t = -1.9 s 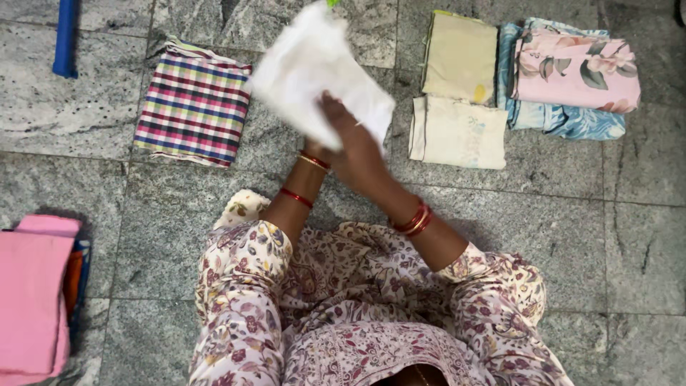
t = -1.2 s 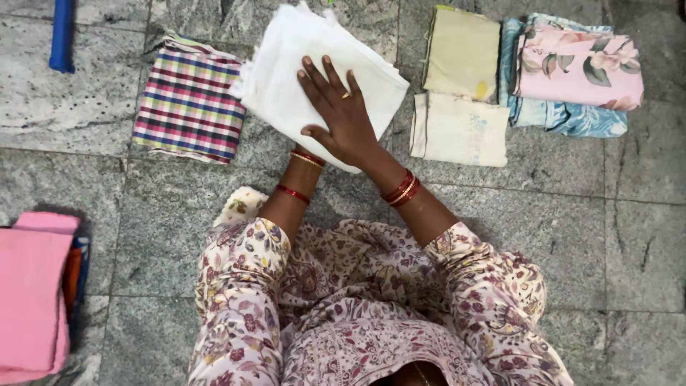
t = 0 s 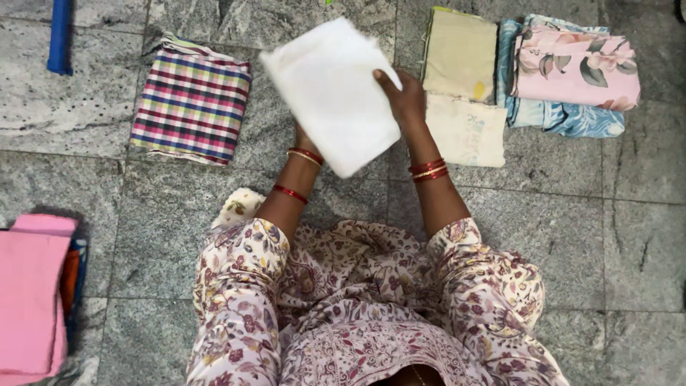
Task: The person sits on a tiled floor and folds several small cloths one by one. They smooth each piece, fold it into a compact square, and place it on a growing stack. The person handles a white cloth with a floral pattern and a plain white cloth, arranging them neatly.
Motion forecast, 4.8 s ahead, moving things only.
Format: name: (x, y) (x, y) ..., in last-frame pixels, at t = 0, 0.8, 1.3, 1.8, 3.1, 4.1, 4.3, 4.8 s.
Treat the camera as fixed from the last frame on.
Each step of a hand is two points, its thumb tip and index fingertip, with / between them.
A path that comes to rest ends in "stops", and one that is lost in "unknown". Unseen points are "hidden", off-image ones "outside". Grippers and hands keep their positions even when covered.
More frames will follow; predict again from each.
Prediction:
folded white cloth with fringed edge: (334, 94) (357, 111) stops
left hand: (306, 90)/(324, 86) (339, 147)/(342, 122) (338, 148)/(344, 123) (333, 147)/(341, 120) (335, 147)/(342, 120) (340, 144)/(342, 122) (337, 145)/(328, 117) (369, 159)/(355, 127)
right hand: (378, 72)/(383, 75) (349, 120)/(361, 89) (356, 101)/(374, 68) (355, 110)/(352, 109) (370, 145)/(380, 125) (365, 151)/(367, 122) (350, 156)/(369, 123) (362, 159)/(370, 125)

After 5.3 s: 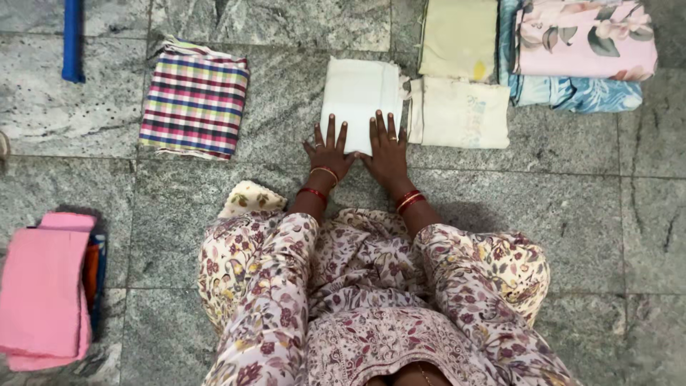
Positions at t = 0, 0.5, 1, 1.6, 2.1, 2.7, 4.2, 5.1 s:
left hand: (361, 157)/(346, 121) (358, 185)/(347, 124) (359, 186)/(348, 125) unknown
right hand: (356, 153)/(374, 118) (358, 148)/(373, 118) (357, 149)/(372, 118) (355, 147)/(374, 117) (341, 129)/(344, 96) (371, 87)/(369, 82) (361, 90)/(353, 82) (364, 123)/(363, 94)

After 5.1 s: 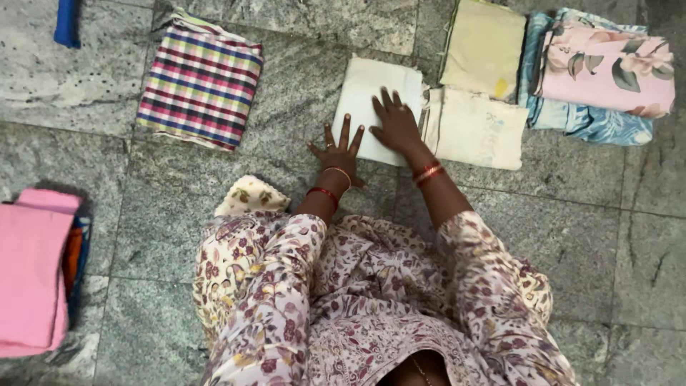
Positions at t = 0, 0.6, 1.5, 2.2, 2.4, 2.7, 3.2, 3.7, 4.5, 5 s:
left hand: (366, 190)/(363, 125) (368, 191)/(363, 126) (368, 197)/(366, 159) (370, 188)/(369, 157) (370, 189)/(372, 158) (370, 191)/(371, 159) (369, 190)/(371, 158) (368, 188)/(369, 160) (371, 139)/(365, 126) (357, 128)/(364, 117)
right hand: (375, 127)/(377, 97) (369, 153)/(401, 119) (401, 143)/(405, 139) (402, 140)/(412, 129) (390, 151)/(398, 135) (391, 159)/(395, 140) (392, 157)/(396, 139) (394, 152)/(413, 131) (395, 140)/(393, 131) (394, 144)/(400, 138)

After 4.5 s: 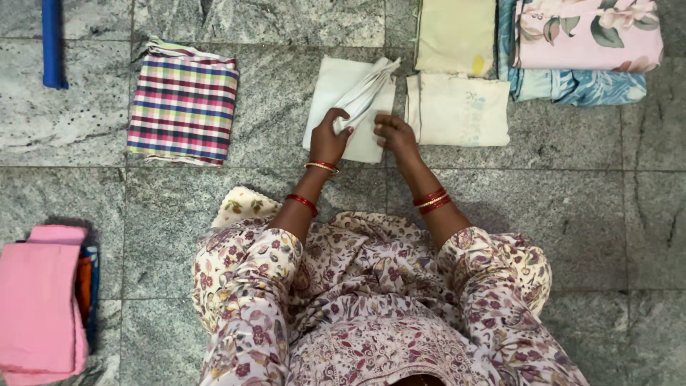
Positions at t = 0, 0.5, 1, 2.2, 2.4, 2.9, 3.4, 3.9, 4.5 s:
folded white cloth with fringed edge: (352, 108) (350, 108) (347, 107) (363, 74) (371, 100) (365, 102) stops
left hand: (353, 128)/(345, 116) (339, 120)/(345, 109) (372, 162)/(372, 131) (345, 115)/(327, 84) (345, 141)/(331, 113) (356, 165)/(348, 130) (353, 172)/(346, 153) (354, 162)/(344, 152) (359, 167)/(348, 158)
right hand: (379, 127)/(377, 119) (380, 131)/(388, 125) (386, 125)/(383, 125) (379, 117)/(380, 102) (358, 146)/(363, 122) (365, 149)/(385, 119) (383, 100)/(359, 115) (369, 51)/(348, 72) (364, 159)/(361, 122)

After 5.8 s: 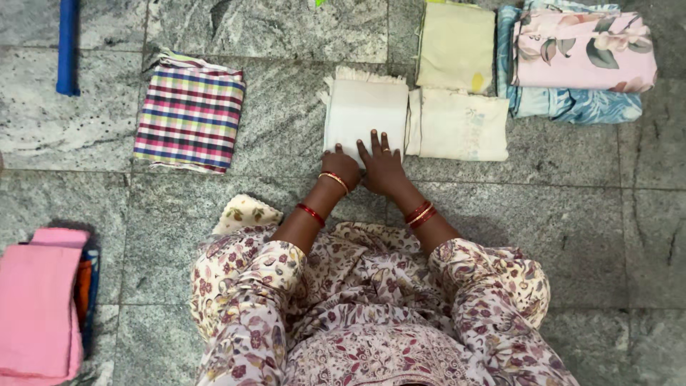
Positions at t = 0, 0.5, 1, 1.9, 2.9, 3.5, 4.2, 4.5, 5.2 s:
left hand: (362, 175)/(347, 170) (360, 178)/(347, 171) (359, 179)/(347, 170) (377, 142)/(366, 109) (353, 129)/(338, 98) (360, 164)/(345, 129) stops
right hand: (358, 178)/(359, 141) (358, 175)/(356, 139) (357, 177)/(357, 139) (357, 171)/(360, 131) (351, 177)/(356, 133) (356, 158)/(359, 130) (350, 128)/(357, 94) (339, 133)/(339, 100) (336, 113)/(354, 79)

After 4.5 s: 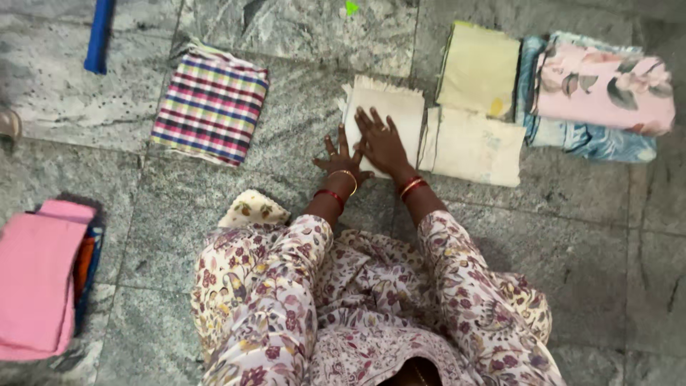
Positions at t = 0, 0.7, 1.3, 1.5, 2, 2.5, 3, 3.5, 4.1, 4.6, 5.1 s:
right hand: (357, 143)/(360, 112) (356, 124)/(376, 94) (338, 126)/(352, 103) (334, 140)/(338, 116) (341, 122)/(356, 99) (351, 137)/(359, 107) (354, 144)/(372, 115) stops

